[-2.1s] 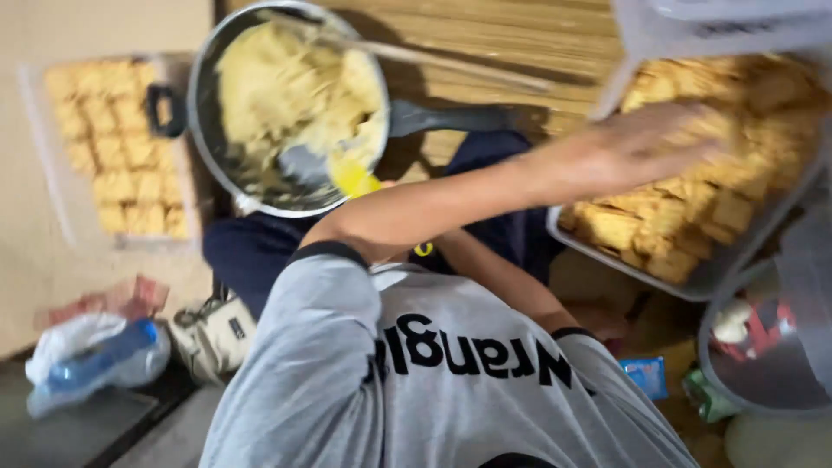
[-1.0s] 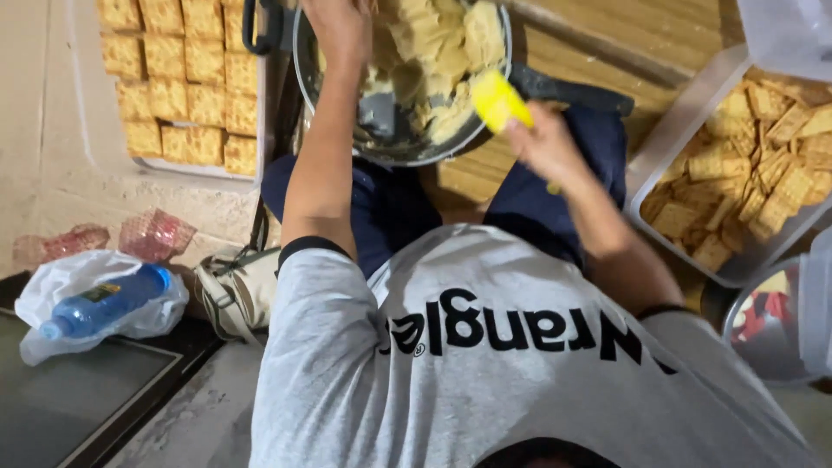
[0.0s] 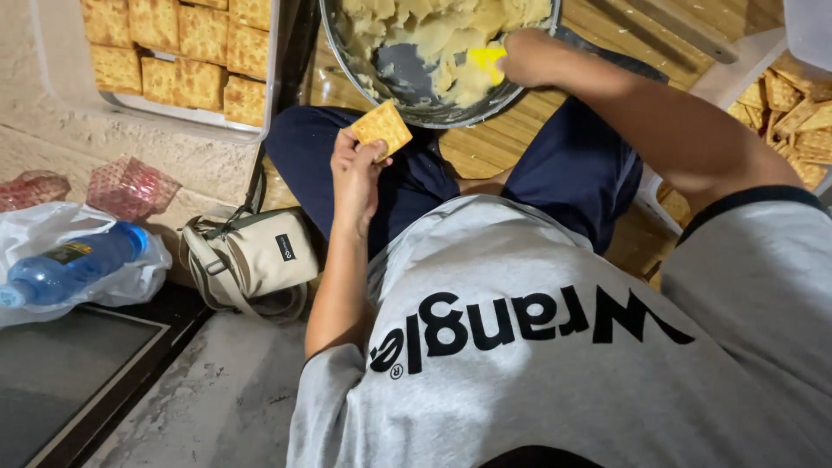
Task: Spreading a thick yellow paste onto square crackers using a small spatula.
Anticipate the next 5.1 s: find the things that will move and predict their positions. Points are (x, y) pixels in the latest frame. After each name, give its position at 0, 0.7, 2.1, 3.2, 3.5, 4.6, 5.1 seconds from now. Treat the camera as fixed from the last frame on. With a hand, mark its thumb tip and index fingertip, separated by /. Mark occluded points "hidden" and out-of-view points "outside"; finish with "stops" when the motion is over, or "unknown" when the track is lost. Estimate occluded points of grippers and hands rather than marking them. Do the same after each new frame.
small yellow spatula: (490, 60) (480, 70) (494, 119) (450, 52) (408, 43) (359, 44) (394, 32)
square cracker: (381, 130) (351, 118) (403, 119) (282, 45) (238, 63) (249, 88) (289, 80)
left hand: (378, 145)/(371, 132) (346, 132)/(349, 112) (380, 103)/(409, 102) (268, 78)/(283, 67) (228, 90)/(245, 100) (240, 112)/(253, 99) (266, 99)/(284, 73)
right hand: (512, 67)/(523, 62) (498, 76)/(504, 87) (516, 124)/(508, 109) (478, 74)/(469, 48) (440, 51)/(441, 55) (366, 44)/(373, 61) (403, 55)/(402, 42)

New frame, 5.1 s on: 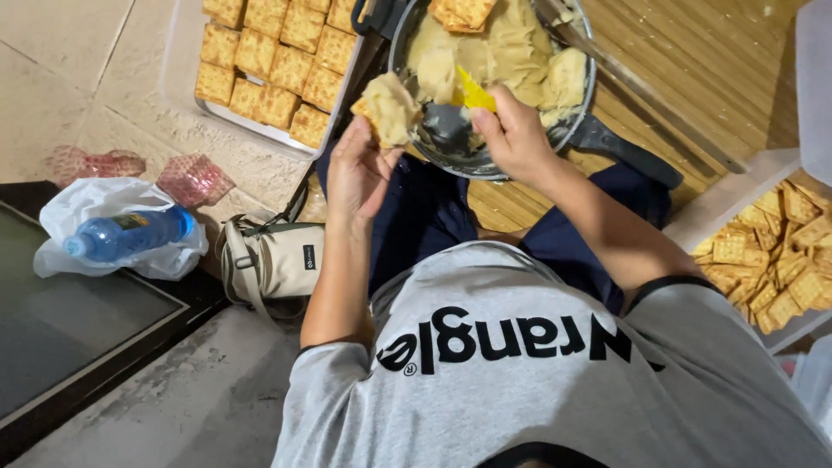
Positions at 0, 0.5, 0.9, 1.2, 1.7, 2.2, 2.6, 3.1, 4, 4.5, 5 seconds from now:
small yellow spatula: (477, 95) (509, 135) (537, 137) (493, 134) (482, 138) stops
square cracker: (382, 114) (453, 136) (458, 141) (397, 125) (391, 119) (409, 118) (404, 111) (428, 126) (442, 133) (439, 135) (445, 145)
square cracker: hidden hidden hidden (479, 16) outside outside (462, 79) (464, 141) (458, 165) stops
left hand: (361, 125)/(379, 109) (431, 141)/(449, 126) (430, 144)/(447, 131) (370, 134)/(386, 115) (368, 128)/(384, 116) (392, 123)/(404, 116) (390, 116)/(403, 113) (440, 142)/(443, 126) (454, 165)/(446, 132) (446, 158)/(443, 134) (455, 154)/(446, 142)
right hand: (478, 113)/(479, 104) (528, 140)/(518, 127) (561, 143)/(560, 129) (518, 143)/(515, 137) (474, 4)/outside outside (487, 79)/(486, 72) (481, 135)/(489, 125) (469, 162)/(472, 128) (462, 161)/(468, 136) (452, 168)/(466, 143)

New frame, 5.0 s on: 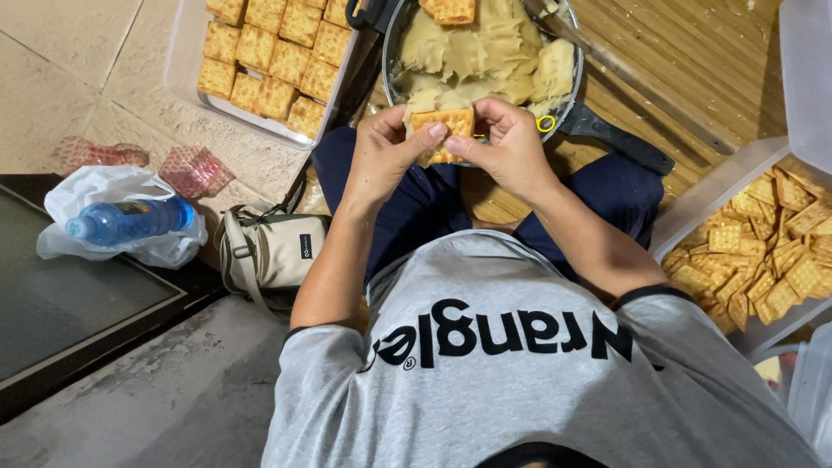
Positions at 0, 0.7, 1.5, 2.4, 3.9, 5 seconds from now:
small yellow spatula: (543, 124) (543, 124) (492, 108) (510, 119) (535, 110) hidden
square cracker: (435, 122) (402, 109) (418, 115) (447, 128) (455, 114) (449, 131)
square cracker: (442, 133) (414, 115) (426, 122) (468, 134) (479, 118) (461, 118)
left hand: (445, 131)/(437, 120) (421, 116)/(416, 106) (437, 121)/(430, 114) (456, 144)/(453, 114) (458, 139)/(452, 108) (466, 130)/(449, 119)
right hand: (443, 145)/(457, 120) (505, 110)/(502, 100) (505, 126)/(506, 112) (500, 141)/(511, 135) (524, 134)/(541, 133) outside

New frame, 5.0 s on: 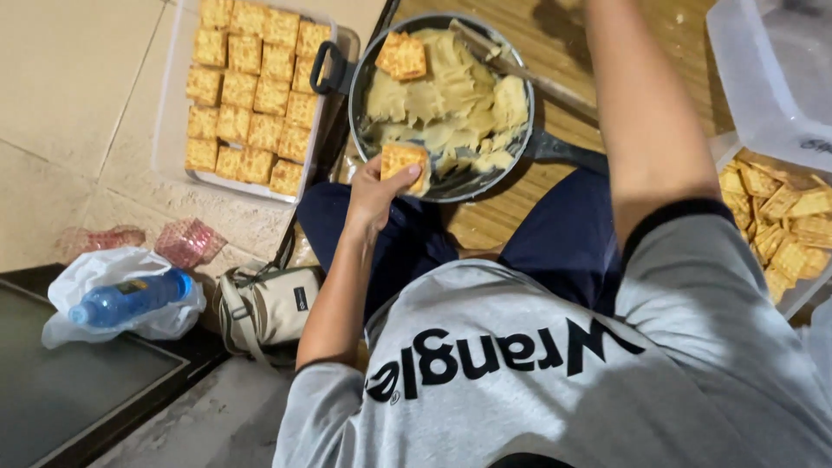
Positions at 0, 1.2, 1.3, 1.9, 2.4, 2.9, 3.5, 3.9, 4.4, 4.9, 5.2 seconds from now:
small yellow spatula: hidden (444, 163) (440, 169) (471, 139) (524, 160) (462, 148) (491, 144) (465, 151) (490, 144) (515, 149) (467, 154)
square cracker: (407, 173) (408, 170) (406, 172) (422, 165) (419, 159) (423, 164) (423, 162) (427, 160) (438, 157) (426, 160) (428, 163)
square cracker: (403, 166) (414, 176) (413, 180) (430, 172) (427, 164) (430, 170) (418, 161) (433, 168) (443, 168) (430, 167) (432, 170)
left hand: (421, 170)/(406, 161) (422, 181)/(411, 153) (421, 186)/(413, 152) (428, 179)/(419, 152) (435, 166)/(418, 144) (435, 177)/(424, 152) (434, 176)/(419, 150) (440, 171)/(431, 151) (449, 173)/(440, 150) (442, 171)/(432, 154) (442, 172)/(433, 150)
right hand: (511, 4)/(517, 4) (459, 175)/(476, 169) (454, 179)/(472, 171) (485, 151)/(502, 152) (533, 165)/(548, 171) (480, 157)/(493, 157) (500, 157)/(515, 162) (478, 161)/(494, 164) (501, 153)/(513, 154) (525, 159)/(542, 163) (483, 163)/(497, 158)

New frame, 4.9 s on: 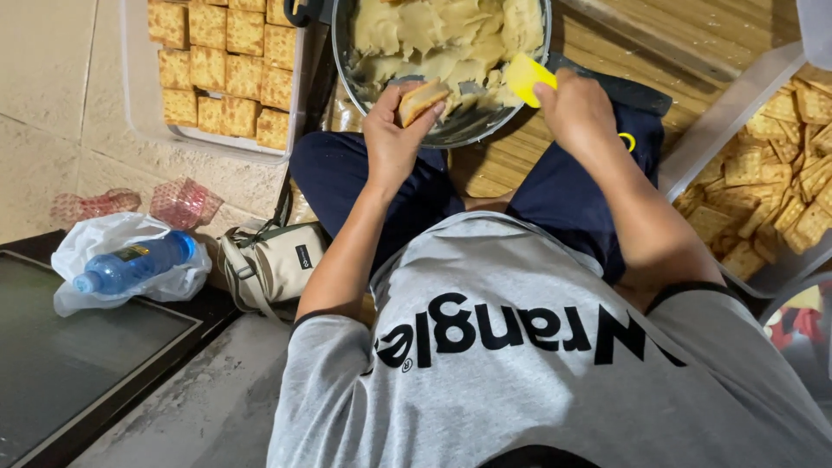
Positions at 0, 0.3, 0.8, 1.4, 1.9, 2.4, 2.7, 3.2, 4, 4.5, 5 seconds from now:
small yellow spatula: (530, 79) (469, 89) (522, 85) (485, 77) (473, 79) (538, 83) (536, 77) (496, 71) (477, 86) (516, 65) (552, 71)
square cracker: (420, 97) (423, 101) (421, 90) (419, 95) (430, 91) (426, 95) (429, 99) (432, 104) (428, 97) (448, 98) (420, 103)
square cracker: (425, 107) (428, 110) (425, 99) (426, 106) (437, 102) (426, 104) (436, 108) (441, 113) (434, 107) (455, 110) (429, 112)
left hand: (440, 111)/(427, 90) (440, 112)/(429, 85) (441, 103)/(421, 83) (440, 110)/(423, 89) (448, 106)/(433, 84) (430, 102)/(412, 83) (447, 111)/(431, 92) (449, 116)/(430, 93) (442, 112)/(431, 88) (453, 119)/(444, 86) (438, 117)/(421, 87)
right hand: (541, 91)/(562, 95) (488, 99)/(505, 92) (531, 96)/(544, 104) (501, 89)/(516, 99) (490, 90)/(507, 97) (549, 95)/(561, 104) (550, 90)/(572, 90) (510, 83)/(528, 86) (497, 97)/(513, 104) (529, 79)/(543, 85) (563, 83)/(585, 86)

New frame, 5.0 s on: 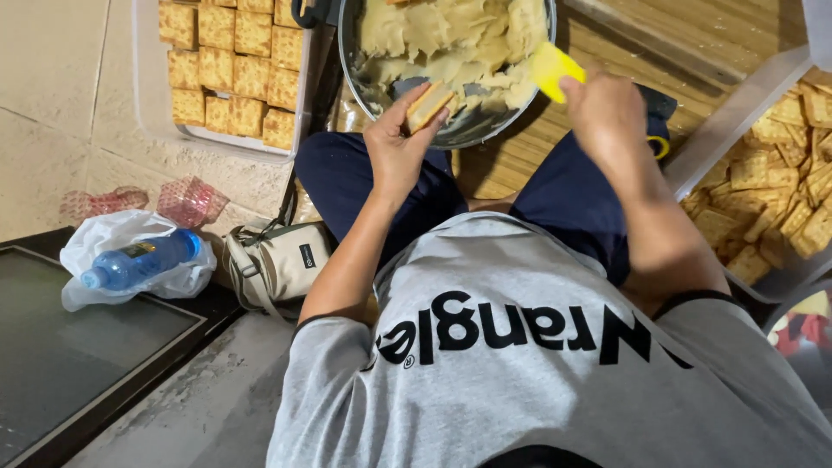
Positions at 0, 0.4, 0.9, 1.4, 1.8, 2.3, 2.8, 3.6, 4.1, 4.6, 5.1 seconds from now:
small yellow spatula: (556, 72) (455, 104) (517, 68) (555, 83) (471, 95) (520, 75) (517, 71) (476, 91) (485, 78) (512, 84) (506, 86)
square cracker: (424, 103) (422, 113) (439, 107) (423, 114) (431, 109) (448, 105) (398, 116) (402, 113) (413, 123) (362, 130) (204, 92)
square cracker: (433, 112) (429, 121) (447, 119) (435, 122) (436, 118) (456, 117) (421, 111) (412, 122) (421, 131) (380, 126) (198, 84)
left hand: (441, 117)/(425, 87) (433, 124)/(427, 89) (452, 124)/(438, 93) (443, 129)/(424, 96) (445, 126)/(436, 94) (458, 130)/(447, 101) (380, 109)/(408, 97) (418, 127)/(403, 100) (426, 135)/(411, 111) (347, 124)/(376, 102) (187, 89)/(180, 76)
right hand: (568, 84)/(590, 87) (472, 114)/(496, 114) (528, 81)/(545, 87) (567, 93)/(585, 100) (485, 107)/(506, 111) (532, 89)/(551, 95) (529, 85)/(529, 99) (493, 112)/(506, 112) (501, 94)/(515, 94) (523, 98)/(528, 111) (515, 98)/(519, 110)

